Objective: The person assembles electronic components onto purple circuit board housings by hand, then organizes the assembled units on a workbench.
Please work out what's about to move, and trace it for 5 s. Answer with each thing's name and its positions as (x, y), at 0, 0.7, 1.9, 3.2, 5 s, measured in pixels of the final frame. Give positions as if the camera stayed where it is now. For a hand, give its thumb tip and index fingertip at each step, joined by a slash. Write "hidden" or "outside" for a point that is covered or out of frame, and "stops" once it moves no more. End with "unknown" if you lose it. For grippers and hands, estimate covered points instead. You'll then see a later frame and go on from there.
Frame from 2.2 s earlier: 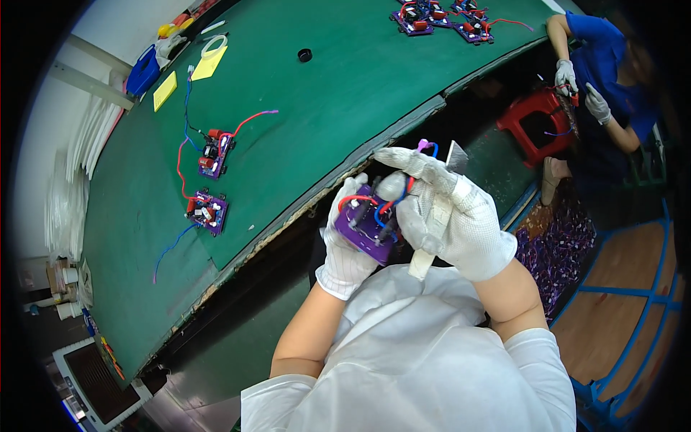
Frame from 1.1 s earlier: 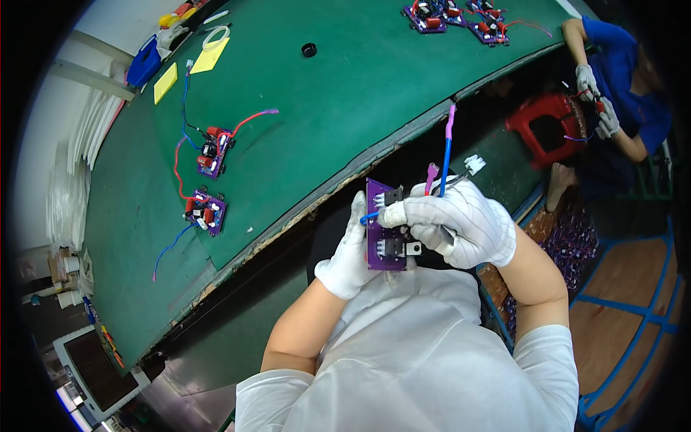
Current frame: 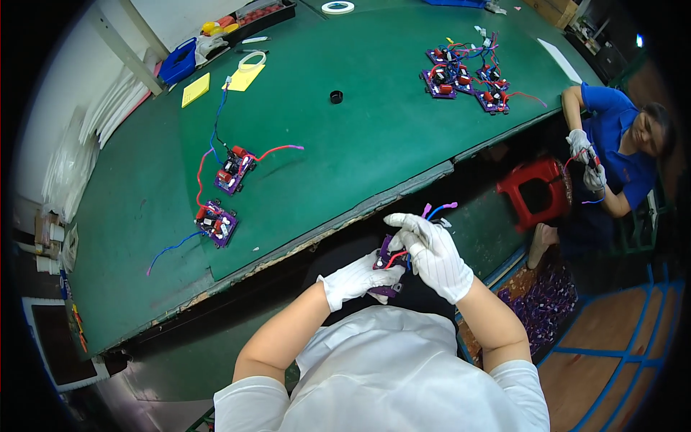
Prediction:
purple circuit board with red and blue wires: (389, 268) (398, 253) (389, 283) (413, 279) (420, 263)
left hand: (401, 269)/(402, 270) (360, 232)/(400, 242) (374, 261)/(369, 232) (402, 291)/(402, 284) (420, 310)/(401, 236)
right hand: (408, 242)/(390, 223) (396, 290)/(375, 261) (403, 293)/(410, 235) (418, 264)/(416, 248) (444, 248)/(423, 223)

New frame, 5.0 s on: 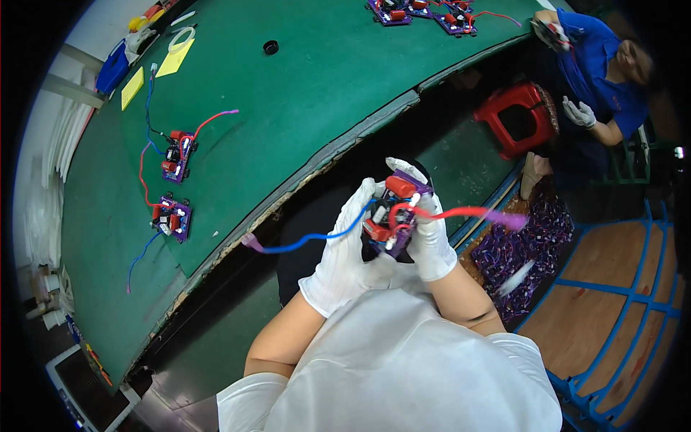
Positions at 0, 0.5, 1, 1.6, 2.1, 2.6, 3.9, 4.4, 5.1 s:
purple circuit board with red and blue wires: (395, 214) (379, 223) (381, 226) (364, 214) (370, 207) (373, 210) (377, 214) (352, 223) (303, 208)
flat metal blade with white taped handle: hidden hidden hidden hidden (428, 223) (425, 231) (432, 240) (420, 244) (371, 237)
left hand: (405, 268)/(366, 186) (347, 205)/(384, 210) (352, 219)/(356, 205) (327, 215)/(330, 193) (356, 213)/(348, 194) (311, 207)/(349, 188) (297, 225)/(346, 196) (281, 239)/(266, 187) (261, 176)/(277, 174)
right hand: (419, 193)/(393, 165) (392, 225)/(405, 188) (405, 215)/(406, 195) (386, 238)/(390, 197) (405, 215)/(389, 199) (439, 195)/(394, 192) (451, 198)/(394, 192) (406, 223)/(370, 203) (358, 224)/(327, 199)

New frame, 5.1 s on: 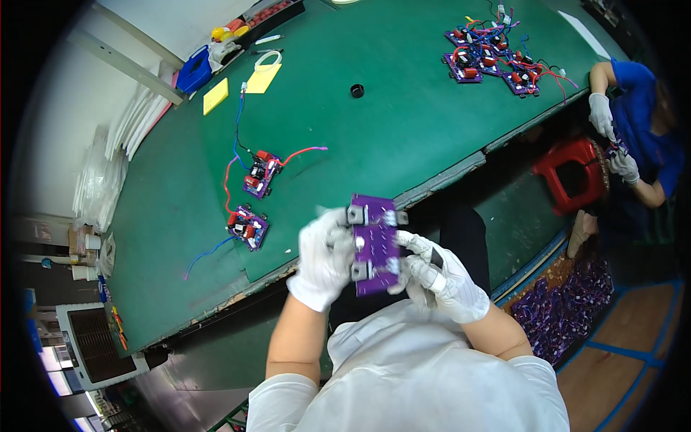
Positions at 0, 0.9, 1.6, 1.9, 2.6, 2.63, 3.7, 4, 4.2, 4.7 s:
purple circuit board with red and blue wires: (375, 244) (231, 167) (249, 169) stops
purple circuit board with red and blue wires: hidden (518, 309) (502, 318) (526, 281) (388, 267) (395, 264) (401, 269) (410, 269) (404, 260) (392, 260)
flat metal blade with white taped handle: (428, 279) hidden hidden (534, 310) (406, 317) (401, 320) (455, 283) (474, 268) (463, 263) (456, 255)
left hand: (348, 214)/(359, 212) (246, 128)/(232, 114) (394, 204)/(405, 178) (448, 259)/(469, 226) (373, 263)/(385, 250) (374, 262)/(392, 252) (391, 284)/(414, 256) (370, 253)/(402, 238) (393, 259)/(354, 232) (404, 251)/(346, 215)
right hand: (420, 267)/(396, 241) (498, 329)/(500, 325) (520, 317)/(512, 314) (548, 296)/(536, 290) (399, 313)/(374, 279) (397, 314)/(370, 280) (440, 309)/(410, 276) (461, 249)/(426, 234) (461, 231)/(424, 217) (445, 223)/(408, 214)

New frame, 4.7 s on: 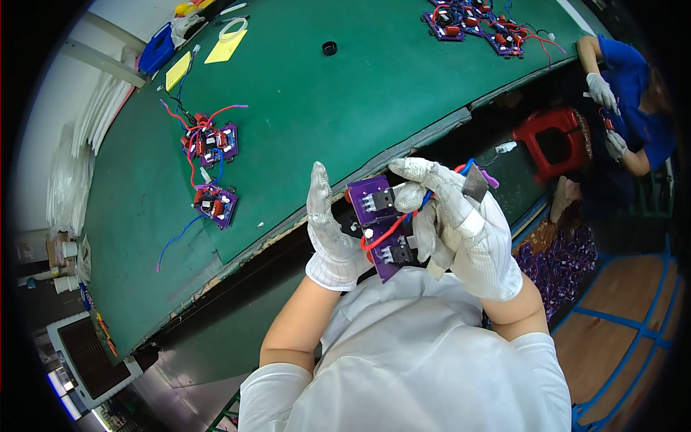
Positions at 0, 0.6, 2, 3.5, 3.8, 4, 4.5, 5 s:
purple circuit board with red and blue wires: (381, 227) (386, 233) (354, 188) (404, 210) (401, 228) (432, 217) (422, 260) (400, 227)
flat metal blade with white taped handle: (460, 216) (464, 205) (433, 220) hidden (473, 243) hidden hidden hidden
left hand: (390, 217)/(324, 179) (396, 239)/(391, 193) (366, 207)/(354, 165) (381, 196)/(407, 191) (365, 185)/(418, 194) (357, 184)/(421, 188) (410, 206)/(428, 219) (337, 183)/(379, 202)
right hand: (447, 178)/(399, 171) (455, 162)/(400, 160) (403, 215)/(374, 184) (414, 225)/(417, 216) (443, 241)/(441, 244) (552, 235)/(516, 256) (425, 189)/(420, 192) (392, 258)/(395, 177)

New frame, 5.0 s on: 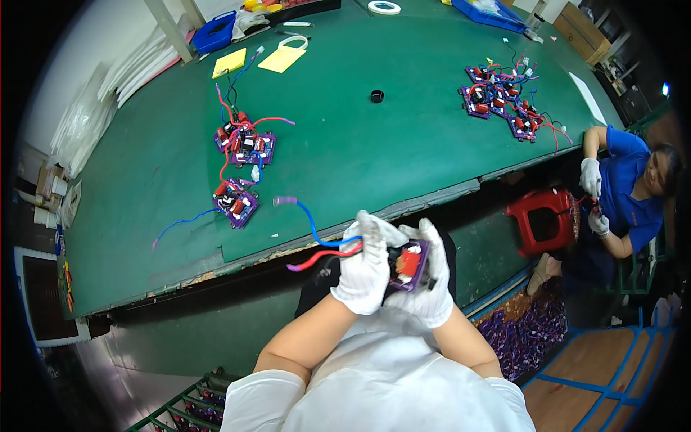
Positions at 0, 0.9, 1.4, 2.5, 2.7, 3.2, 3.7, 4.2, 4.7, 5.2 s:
purple circuit board with red and blue wires: (406, 265) (438, 266) (425, 264) (397, 268) (396, 270) (398, 247) (403, 245) (403, 244) (401, 244) (403, 253)
flat metal blade with white taped handle: hidden (449, 232) (457, 252) (451, 258) (449, 259) (448, 262) (446, 266) (444, 270) (441, 267) (446, 275)
left hand: (370, 215)/(394, 240) (410, 266)/(401, 262) (423, 280)/(409, 231) (381, 258)/(376, 244) (361, 265)/(363, 239) (373, 254)/(365, 222) (403, 259)/(376, 214) (366, 243)/(371, 219) (367, 248)/(366, 220) (346, 249)/(365, 225)
right hand: (396, 288)/(406, 223) (476, 240)/(402, 233) (451, 277)/(412, 226) (411, 267)/(419, 255) (425, 251)/(419, 254) (403, 279)/(413, 246) (405, 280)/(423, 236) (439, 248)/(421, 233) (439, 247)/(418, 228) (455, 249)/(419, 235)

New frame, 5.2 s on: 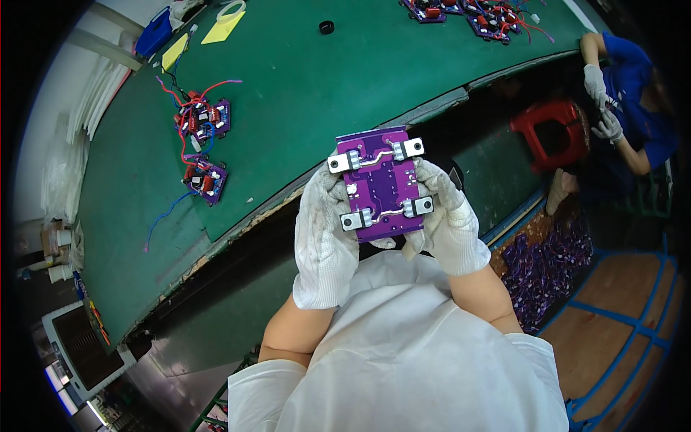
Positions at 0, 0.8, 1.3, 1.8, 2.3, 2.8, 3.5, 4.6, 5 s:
purple circuit board with red and blue wires: (380, 184) (389, 190) (368, 200) (236, 104) (209, 118) (190, 129) stops
purple circuit board with red and blue wires: hidden hidden hidden hidden (508, 257) (505, 255) (511, 258) (343, 178) (364, 201)
flat metal blade with white taped handle: (444, 203) (448, 215) (423, 221) (475, 203) (487, 245) (491, 262) hidden (414, 255) (448, 249)
left hand: (309, 194)/(333, 160) (309, 203)/(345, 188) (303, 174)/(331, 134) (238, 91)/(241, 87) (171, 113)/(153, 111) (149, 150)/(145, 146) (233, 49)/(224, 10) (297, 160)/(359, 146) (305, 166)/(385, 160)
right hand: (448, 168)/(401, 160) (433, 200)/(404, 171) (411, 204)/(378, 188) (478, 170)/(463, 166) (482, 291)/(482, 292) (510, 248)/(507, 248) (505, 258)/(494, 255) (390, 247)/(369, 236) (432, 273)/(410, 233)

